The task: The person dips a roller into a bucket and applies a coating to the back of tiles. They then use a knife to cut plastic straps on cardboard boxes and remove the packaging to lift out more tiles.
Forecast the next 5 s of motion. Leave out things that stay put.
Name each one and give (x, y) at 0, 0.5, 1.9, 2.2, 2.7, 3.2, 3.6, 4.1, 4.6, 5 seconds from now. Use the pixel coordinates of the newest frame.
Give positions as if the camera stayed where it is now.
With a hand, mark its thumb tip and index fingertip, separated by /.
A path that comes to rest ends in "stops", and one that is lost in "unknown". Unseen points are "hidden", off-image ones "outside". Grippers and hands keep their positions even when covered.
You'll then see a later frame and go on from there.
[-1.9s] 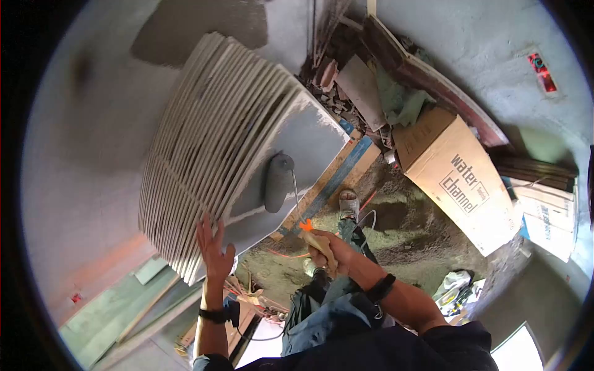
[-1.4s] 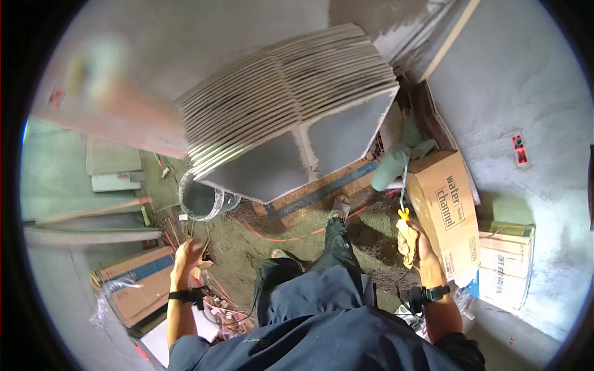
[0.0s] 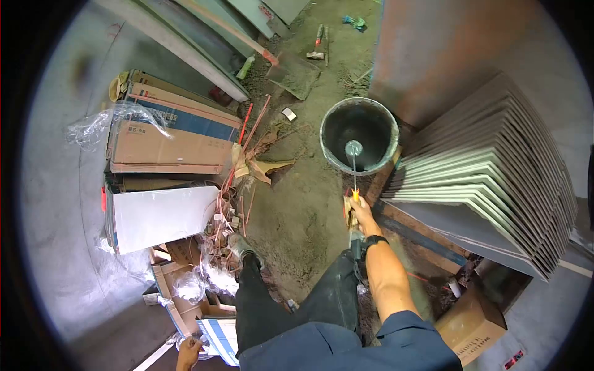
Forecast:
paint roller with orange handle: (355, 174) (336, 189) stops
clear plastic film: hidden hidden hidden hidden (138, 256) (123, 296) (116, 309) (115, 296) (132, 301) (143, 310)
left hand: (199, 342)/(198, 345) (131, 255)/(125, 248) (178, 321)/(180, 320) (174, 328)/(175, 327) (146, 261)/(154, 257) (109, 322)/(107, 317) (119, 319)/(121, 309) (126, 310)/(124, 305) (132, 306)/(133, 303) (139, 323)/(133, 324)
right hand: (350, 198)/(351, 195) (343, 261)/(355, 248) (117, 200)/(117, 192) (118, 197)/(120, 195) (138, 287)/(139, 286) (141, 278)/(131, 267) (111, 304)/(111, 300) (109, 291)/(110, 288) (120, 300)/(118, 293) (116, 236)/(110, 231)

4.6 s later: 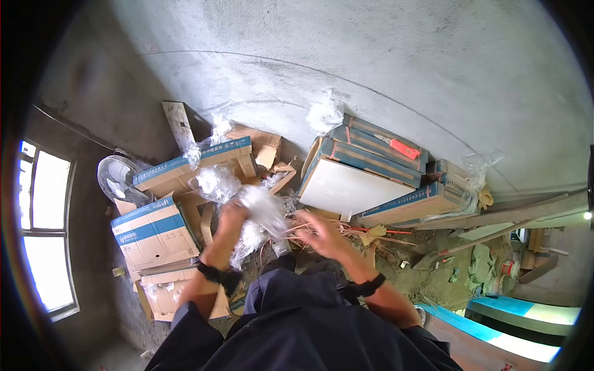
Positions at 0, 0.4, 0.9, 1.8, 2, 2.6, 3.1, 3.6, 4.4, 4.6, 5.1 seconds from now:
white square tile: (351, 190) (351, 190) (344, 188) (361, 246) (375, 291) outside outside outside outside stops
clear plastic film: (262, 209) (213, 200) (164, 189) stops
left hand: (247, 205)/(249, 200) (176, 176)/(161, 154) (202, 285)/(200, 281) (232, 261)/(233, 262) (242, 257)/(241, 257) (362, 258)/(362, 252) (384, 251)/(382, 251) (408, 361)/(406, 358) outside outside outside
right hand: (303, 234)/(303, 214) (376, 191)/(380, 176) (373, 189)/(376, 177) (409, 280)/(410, 278) (414, 342)/(416, 342) outside outside outside outside stops

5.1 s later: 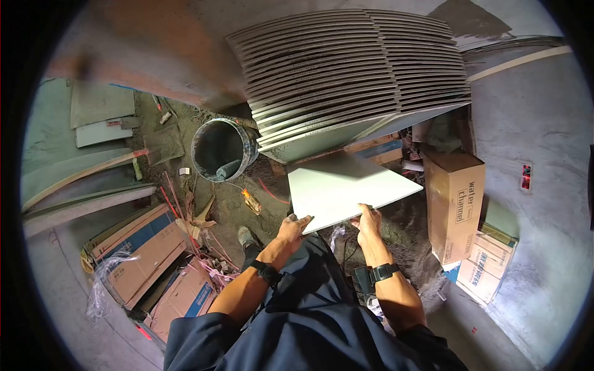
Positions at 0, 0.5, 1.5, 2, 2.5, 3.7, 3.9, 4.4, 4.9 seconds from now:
white square tile: (345, 187) (343, 186) (338, 174) (332, 155) (330, 152) (259, 236) (250, 246) hidden hidden
pink plastic strap: (153, 318) (153, 318) (153, 318) (153, 318) (153, 318) (153, 318) (153, 318) (153, 318) (167, 338)
left hand: (309, 216)/(301, 214) (303, 213)/(302, 212) (278, 184)/(285, 189) (276, 157)/(277, 163) (272, 151)/(259, 155) (186, 320)/(187, 319) (181, 328)/(180, 328) (170, 336)/(166, 336) (170, 337)/(166, 336)
right hand: (360, 202)/(365, 205) (355, 198)/(354, 202) (342, 166)/(341, 174) (332, 132)/(333, 150) (327, 127)/(329, 144) (287, 226)/(296, 232) (237, 238)/(245, 242) (157, 321)/(156, 316) (146, 338)/(143, 341)

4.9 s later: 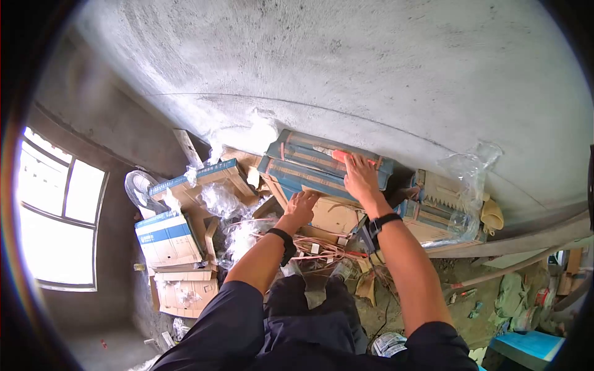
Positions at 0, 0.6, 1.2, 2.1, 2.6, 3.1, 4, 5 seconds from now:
red-handled knife: (342, 156) (338, 221) (336, 214) (342, 259) (329, 258) (335, 244) (332, 246) (297, 202)
pink plastic strap: (311, 192) (303, 196) (312, 199) (299, 197) (291, 197) stops
left hand: (310, 209)/(316, 197) (314, 201)/(312, 201) (311, 205)/(316, 203) (292, 205)/(289, 204) (278, 241)/(279, 232) (317, 232)/(317, 228) (319, 232)/(320, 232) (273, 187)/(271, 186)
right hand: (348, 171)/(350, 155) (332, 225)/(333, 226) (328, 213)/(334, 227) (334, 256)/(340, 264) (320, 258)/(330, 261) (329, 244)/(334, 245) (327, 242)/(330, 247) (284, 205)/(287, 195)

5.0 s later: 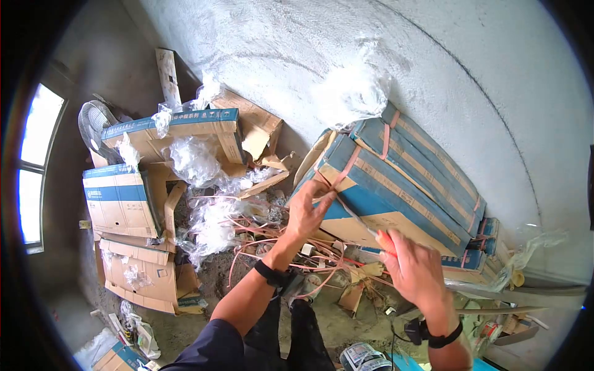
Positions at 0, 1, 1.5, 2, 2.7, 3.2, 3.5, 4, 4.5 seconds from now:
red-handled knife: (381, 237) (362, 178) (461, 186) stops
blue and brown cardboard tile box: (382, 204) (382, 204) (382, 204) (392, 214) (357, 269) (340, 303) (327, 298) (312, 299) (309, 321)
bundle of square tiles: hidden hidden hidden hidden (459, 283) (475, 315) (403, 295) (398, 292) (398, 292)
left hand: (331, 192)/(324, 188) (327, 191)/(331, 182) (158, 201)/(153, 197) (346, 150)/(339, 134) (295, 247)/(289, 220) (304, 272)/(304, 238) (341, 299)/(333, 281) (269, 242)/(262, 230) (239, 302)/(231, 293)
right hand: (386, 254)/(392, 236) (376, 189)/(386, 182) (466, 201)/(476, 182) (464, 255)/(466, 248) (422, 311)/(426, 303) (420, 321)/(438, 301) (381, 302)/(386, 294) (371, 343)/(376, 331) (366, 349)/(370, 340)

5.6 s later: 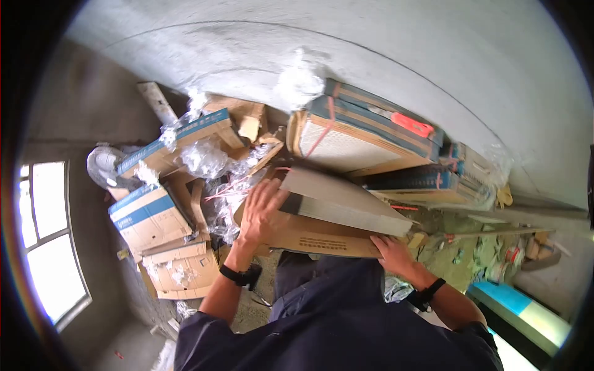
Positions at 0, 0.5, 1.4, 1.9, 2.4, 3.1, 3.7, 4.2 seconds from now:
blue and brown cardboard tile box: (320, 239) (336, 247) (399, 269) (396, 246) (300, 274) (265, 236) (294, 235) (236, 220)
bundle of square tiles: (342, 202) (355, 205) (365, 191) (361, 186) (358, 181) (356, 163) (351, 156) (351, 156)
left hand: (285, 216)/(280, 186) (319, 220)/(333, 198) (332, 191)/(342, 167) (328, 191)/(340, 166) (322, 186)/(339, 160) (300, 147)/(334, 130) (307, 151)/(333, 129) (173, 267)/(167, 256)
right hand: (380, 259)/(374, 237) (397, 258)/(397, 257) (467, 288)/(467, 284) (450, 281)/(439, 274) (307, 271)/(302, 263) (309, 255)/(301, 248) (376, 271)/(365, 257) (331, 261)/(322, 250)

